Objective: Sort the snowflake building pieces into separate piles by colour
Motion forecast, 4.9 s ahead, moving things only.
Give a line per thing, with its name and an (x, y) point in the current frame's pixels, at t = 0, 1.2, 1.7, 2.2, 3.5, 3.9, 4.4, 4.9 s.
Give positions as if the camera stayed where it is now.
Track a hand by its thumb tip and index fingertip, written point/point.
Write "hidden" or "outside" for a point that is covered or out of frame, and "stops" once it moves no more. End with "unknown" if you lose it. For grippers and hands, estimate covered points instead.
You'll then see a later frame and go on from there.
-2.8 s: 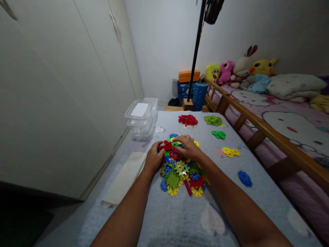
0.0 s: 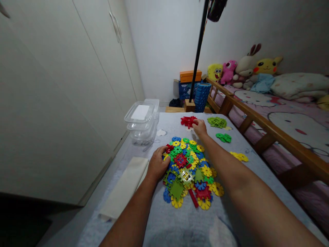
red building piece: (170, 148) (169, 147) (172, 146) (191, 128) hidden hidden hidden hidden
yellow snowflake disc: (200, 148) (200, 148) (200, 148) (200, 148) hidden hidden hidden (191, 148)
right hand: (193, 125)/(191, 122) (171, 150)/(169, 147) (176, 144)/(174, 143) (192, 131)/(192, 129) (193, 139)/(192, 136) (192, 148)/(188, 145) (189, 148)/(184, 145) (190, 150)/(188, 148)

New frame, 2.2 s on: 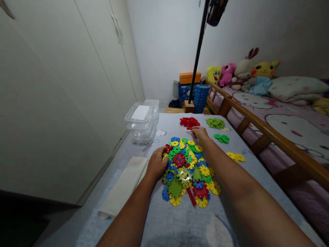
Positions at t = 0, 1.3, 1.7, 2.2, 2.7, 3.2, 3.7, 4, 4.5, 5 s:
yellow snowflake disc: (198, 148) hidden hidden hidden (190, 148) (221, 146) (235, 156) (236, 158) hidden hidden
right hand: (191, 131)/(191, 129) (192, 139)/(191, 136) (191, 148)/(187, 145) (187, 148)/(183, 144) (189, 150)/(187, 148) (222, 145)/(223, 144) (239, 154)/(238, 154) (241, 155)/(239, 155) (213, 156)/(208, 151) (209, 156)/(205, 155)

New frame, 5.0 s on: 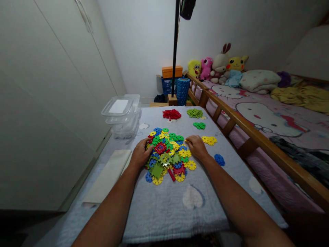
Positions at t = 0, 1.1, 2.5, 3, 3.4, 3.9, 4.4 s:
yellow snowflake disc: (186, 141) (210, 138) hidden hidden hidden hidden hidden
blue snowflake disc: (183, 148) (183, 148) (183, 148) (184, 149) (186, 148) (187, 148) (219, 150)
right hand: (188, 142)/(185, 141) (209, 135)/(208, 135) (198, 153)/(195, 147) (185, 151)/(186, 149) (188, 147)/(187, 147) (188, 146)/(186, 146) (219, 147)/(219, 148)

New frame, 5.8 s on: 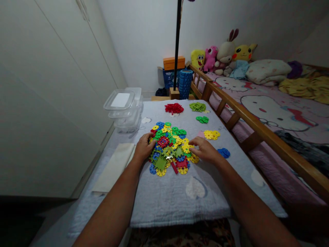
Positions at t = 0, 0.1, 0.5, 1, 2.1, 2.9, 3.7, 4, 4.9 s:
yellow snowflake disc: (186, 141) (185, 142) (186, 142) (215, 131) hidden hidden hidden hidden hidden
green snowflake disc: (183, 132) (183, 132) (183, 132) (183, 132) (183, 132) (188, 136) (190, 136) (190, 136) (202, 116)
right hand: (191, 148)/(189, 147) (187, 150)/(185, 147) (189, 147)/(188, 146) (218, 129)/(218, 128) (187, 139)/(183, 131) (190, 136)/(187, 136) (192, 137)/(189, 132) (192, 137)/(188, 134) (204, 118)/(200, 116)

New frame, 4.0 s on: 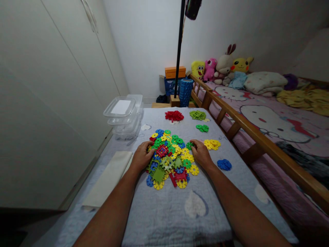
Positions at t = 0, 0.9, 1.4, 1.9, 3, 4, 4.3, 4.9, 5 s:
green snowflake disc: (190, 145) (202, 125) (206, 128) (206, 128) hidden hidden hidden hidden hidden
green snowflake disc: (179, 141) (179, 141) (179, 141) (180, 142) (200, 126) (199, 127) (199, 127) hidden hidden
right hand: (192, 147)/(188, 143) (204, 127)/(200, 124) (195, 136)/(192, 134) (180, 144)/(179, 142) (201, 128)/(200, 126) (200, 134)/(197, 133) (196, 136)/(194, 135) (184, 145)/(181, 142) (183, 147)/(181, 144)

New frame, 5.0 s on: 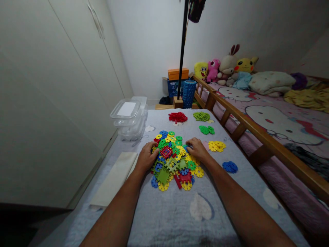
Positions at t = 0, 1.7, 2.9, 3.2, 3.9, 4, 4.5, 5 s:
blue snowflake disc: (186, 148) (228, 162) (230, 167) stops
yellow snowflake disc: hidden (190, 155) (190, 155) (191, 155) (192, 155) (192, 155) (219, 145) (224, 145)
right hand: (188, 148)/(185, 145) (228, 158)/(228, 159) (191, 157)/(190, 152) (193, 157)/(194, 154) (195, 155)/(193, 152) (195, 155)/(192, 152) (219, 142)/(218, 141) (227, 144)/(227, 144)

